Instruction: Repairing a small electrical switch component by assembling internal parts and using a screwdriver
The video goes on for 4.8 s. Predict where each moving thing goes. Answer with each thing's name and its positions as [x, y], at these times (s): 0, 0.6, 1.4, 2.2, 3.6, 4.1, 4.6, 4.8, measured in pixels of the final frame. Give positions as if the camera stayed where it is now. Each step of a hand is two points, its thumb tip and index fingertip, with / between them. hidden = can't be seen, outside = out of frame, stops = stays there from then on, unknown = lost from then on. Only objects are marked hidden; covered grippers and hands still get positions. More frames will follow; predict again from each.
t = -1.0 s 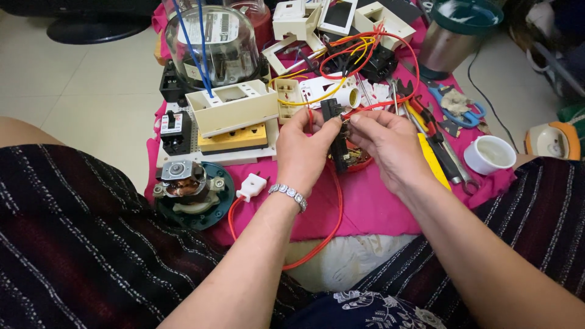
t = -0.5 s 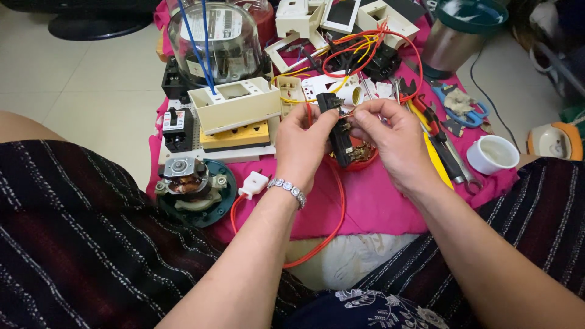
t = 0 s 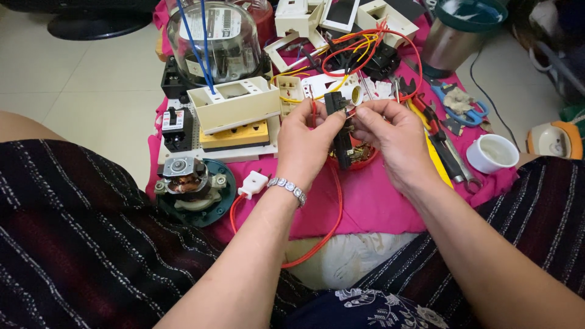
black switch component: [339, 130] [336, 129] [333, 126] [332, 115] [353, 114] [351, 116] [348, 118] [345, 121]
left hand: [340, 118]/[329, 124] [336, 118]/[326, 124] [332, 113]/[323, 122] [338, 109]/[323, 119] [320, 94]/[288, 77] [346, 111]/[334, 99] [336, 106]/[332, 100] [332, 105]/[331, 103]
right hand: [359, 111]/[359, 108] [351, 112]/[352, 112] [348, 119]/[348, 118] [347, 112]/[349, 114] [371, 114]/[362, 118] [368, 113]/[361, 117] [365, 114]/[356, 119] [361, 118]/[352, 123]

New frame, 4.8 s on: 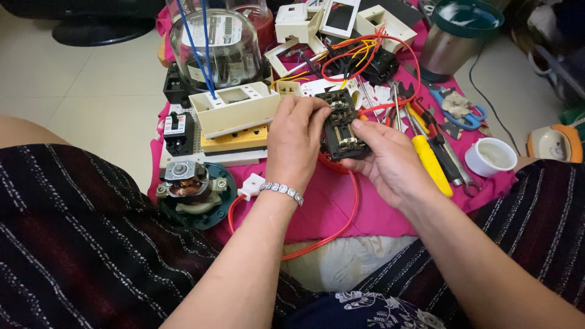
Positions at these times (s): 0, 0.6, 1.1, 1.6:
left hand: [328, 109]/[327, 107] [324, 112]/[321, 117] [328, 119]/[316, 121] [330, 123]/[328, 110]

